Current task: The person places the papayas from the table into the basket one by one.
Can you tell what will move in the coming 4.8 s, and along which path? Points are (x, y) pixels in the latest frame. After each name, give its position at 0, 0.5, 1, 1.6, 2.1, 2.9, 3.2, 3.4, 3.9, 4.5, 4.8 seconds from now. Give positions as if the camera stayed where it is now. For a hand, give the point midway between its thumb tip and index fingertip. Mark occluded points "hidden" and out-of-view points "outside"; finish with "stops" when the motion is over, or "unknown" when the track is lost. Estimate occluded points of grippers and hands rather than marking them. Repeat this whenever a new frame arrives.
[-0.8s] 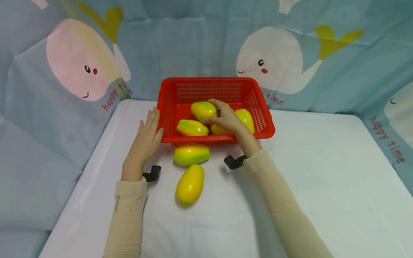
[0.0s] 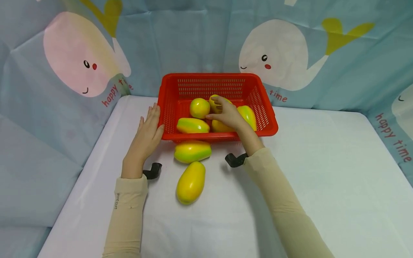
yellow-green papaya: (200, 108) (185, 109) stops
right hand: (204, 106) (207, 101) (211, 105) (214, 122) (210, 141) (199, 169) (199, 172) (199, 174) (194, 177) (188, 184) (187, 184)

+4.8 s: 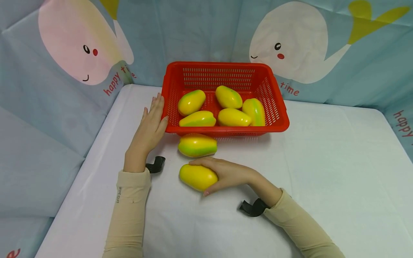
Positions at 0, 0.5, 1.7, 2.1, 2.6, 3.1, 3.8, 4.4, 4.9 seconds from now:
yellow papaya: (199, 178) (199, 178) (209, 165) (212, 161) (218, 154) (225, 145) (233, 134) (232, 119) (228, 108)
right hand: (192, 181) (192, 180) (202, 168) (206, 164) (212, 157) (219, 147) (227, 134) (228, 118) (223, 105)

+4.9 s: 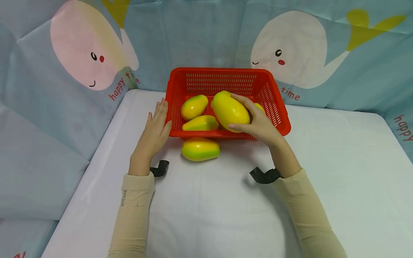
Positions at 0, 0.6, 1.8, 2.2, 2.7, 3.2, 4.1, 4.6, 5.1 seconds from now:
yellow papaya: (230, 112) (224, 101) (216, 106) stops
right hand: (226, 109) (219, 97) (211, 102) (212, 100) (214, 103) (216, 100) (227, 113) (230, 138) (223, 149)

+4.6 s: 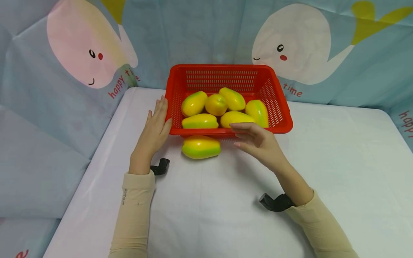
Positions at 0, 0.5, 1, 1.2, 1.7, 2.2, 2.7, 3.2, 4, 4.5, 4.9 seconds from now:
yellow-green papaya: (201, 148) (201, 148) (201, 148) (201, 148) (198, 148) (197, 148) (197, 149) (198, 148) (197, 147) (206, 138) (214, 129)
right hand: (230, 136) (223, 147) (219, 149) (218, 148) (210, 148) (199, 147) (199, 148) (200, 148) (200, 147) (210, 138) (219, 130)

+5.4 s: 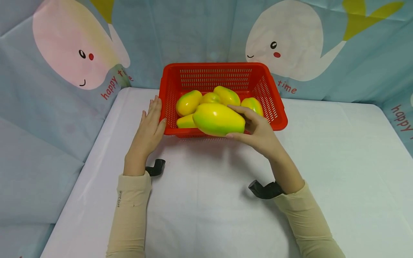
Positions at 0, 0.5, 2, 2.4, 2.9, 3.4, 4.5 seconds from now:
yellow-green papaya: (218, 120) (231, 110) (249, 89) (247, 86) stops
right hand: (224, 120) (235, 111) (252, 89) (249, 85) (248, 82) stops

